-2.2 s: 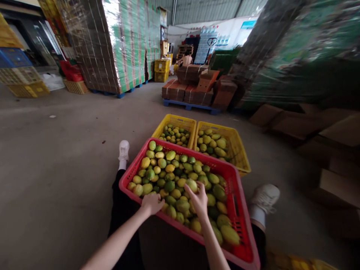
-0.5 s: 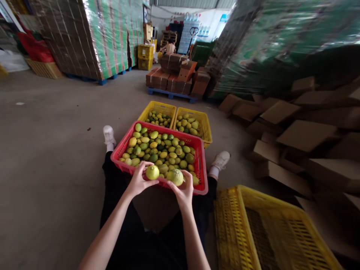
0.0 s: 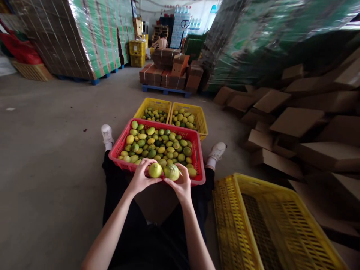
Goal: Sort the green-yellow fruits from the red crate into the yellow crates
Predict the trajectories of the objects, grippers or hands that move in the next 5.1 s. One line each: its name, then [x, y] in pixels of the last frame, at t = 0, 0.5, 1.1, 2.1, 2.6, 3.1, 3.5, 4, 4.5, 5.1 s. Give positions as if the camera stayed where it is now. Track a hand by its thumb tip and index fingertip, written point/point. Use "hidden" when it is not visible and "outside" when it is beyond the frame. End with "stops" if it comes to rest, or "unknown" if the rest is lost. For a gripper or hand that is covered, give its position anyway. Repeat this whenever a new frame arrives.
large pale green fruit: [172, 173] [169, 173] [169, 174] [167, 176] [164, 176] [166, 176] [170, 166] stops
small yellow-green fruit: [155, 170] [155, 170] [150, 173] [147, 170] [149, 170] [147, 171] [148, 167] stops
left hand: [162, 179]/[157, 164] [151, 161]/[157, 164] [149, 163]/[150, 164] [144, 162]/[150, 163] stops
right hand: [164, 179]/[176, 165] [177, 166]/[169, 167] [172, 168]/[169, 168] [174, 165]/[169, 168] [171, 164]/[165, 167] [174, 164]/[166, 168] [163, 172]/[176, 163] [162, 173]/[177, 163] [180, 161]/[174, 159] [178, 162]/[174, 157]

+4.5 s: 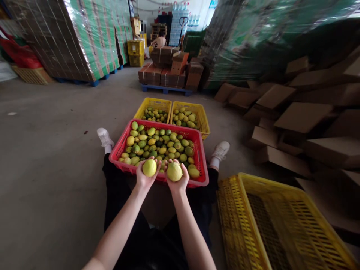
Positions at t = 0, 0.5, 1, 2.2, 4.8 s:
large pale green fruit: [174, 172] [172, 171] [177, 190] hidden hidden
small yellow-green fruit: [150, 168] [150, 167] [154, 201] hidden hidden
left hand: [147, 161]/[151, 155] [147, 161]/[148, 154] [157, 191]/[160, 191] [145, 163]/[145, 165] [155, 139]/[154, 140]
right hand: [181, 163]/[175, 160] [179, 163]/[174, 159] [180, 182]/[179, 179] [191, 133]/[185, 134] [194, 182]/[186, 183]

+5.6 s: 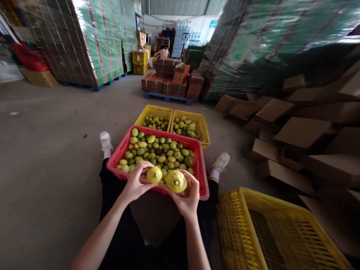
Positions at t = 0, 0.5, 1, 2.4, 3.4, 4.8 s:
large oblong yellow fruit: [176, 181] [174, 186] [173, 189] [172, 189] [168, 190] [168, 188]
small yellow fruit: [154, 175] [156, 181] [157, 186] [153, 184] [150, 182] [145, 183]
left hand: [156, 184]/[153, 168] [152, 183]/[155, 175] [155, 180]/[157, 178] [156, 196]/[150, 181] [150, 175]/[152, 175] [143, 172]/[149, 174]
right hand: [167, 187]/[183, 175] [166, 189]/[182, 184] [177, 183]/[175, 178] [163, 198]/[180, 181] [171, 183]/[169, 180] [174, 178]/[168, 178]

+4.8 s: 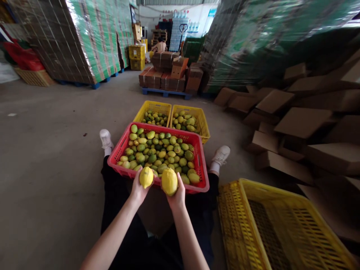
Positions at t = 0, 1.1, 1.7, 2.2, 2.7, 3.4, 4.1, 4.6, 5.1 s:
large oblong yellow fruit: [169, 181] [173, 195] [172, 174] [179, 155] [178, 154] [183, 151] [180, 143] [183, 145] [183, 151]
small yellow fruit: [146, 177] [143, 191] [142, 170] [158, 151] [156, 153] [153, 142] [158, 136] [162, 139] [161, 146]
left hand: [143, 167]/[150, 168] [140, 182]/[146, 178] [141, 158]/[147, 162] [157, 142]/[159, 146] [153, 145]/[157, 147] [151, 137]/[157, 136] [156, 132]/[158, 132] [165, 144]/[158, 134] [160, 138]/[165, 147]
right hand: [174, 171]/[169, 172] [174, 183]/[169, 185] [172, 163]/[170, 165] [181, 145]/[178, 148] [179, 144]/[176, 147] [185, 144]/[181, 142] [184, 139]/[183, 139] [176, 146]/[189, 138] [185, 143]/[180, 145]

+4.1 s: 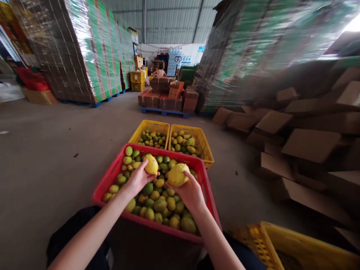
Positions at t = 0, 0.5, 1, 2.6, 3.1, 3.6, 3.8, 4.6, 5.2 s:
large oblong yellow fruit: [178, 175] [182, 179] [182, 185] [182, 133] hidden hidden hidden hidden hidden
small yellow fruit: [151, 165] [154, 171] [155, 179] hidden hidden hidden hidden hidden hidden
large green fruit with yellowish side: hidden hidden hidden hidden [177, 174] [172, 173] [182, 179] [189, 184] [169, 181]
left hand: [149, 160]/[152, 159] [158, 178]/[150, 164] [153, 167]/[160, 179] [126, 190]/[126, 192] [128, 191]/[128, 191] [133, 198]/[132, 196] [136, 199]/[135, 197] [137, 192]/[133, 182] [155, 170]/[157, 166]
right hand: [182, 171]/[182, 170] [173, 182]/[189, 173] [184, 174]/[179, 177] [187, 148]/[185, 152] [174, 177]/[180, 177] [174, 171]/[174, 171] [183, 173]/[178, 174] [192, 176]/[187, 180] [170, 176]/[168, 175]

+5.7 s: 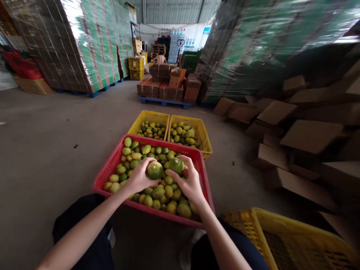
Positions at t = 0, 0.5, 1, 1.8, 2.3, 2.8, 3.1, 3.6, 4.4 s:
large green fruit with yellowish side: [176, 166] [165, 163] [164, 163] [164, 171] [159, 174] [156, 169] [154, 167] [168, 164] [166, 172]
green fruit with pale patch: [155, 170] [149, 163] [149, 163] [148, 166] [145, 172] [148, 174] [149, 171] [150, 167] [149, 171]
left hand: [160, 178]/[156, 163] [150, 168]/[150, 155] [149, 169]/[152, 155] [144, 156]/[153, 164] [142, 160]/[150, 164] [146, 163]/[155, 163] [149, 156]/[153, 158] [158, 176]/[155, 159] [149, 158]/[155, 164]
right hand: [168, 171]/[175, 159] [160, 169]/[165, 158] [161, 169]/[163, 160] [165, 159]/[158, 170] [156, 163]/[159, 165] [141, 176]/[149, 168] [150, 169]/[158, 162] [162, 169]/[170, 156] [166, 160]/[163, 165]

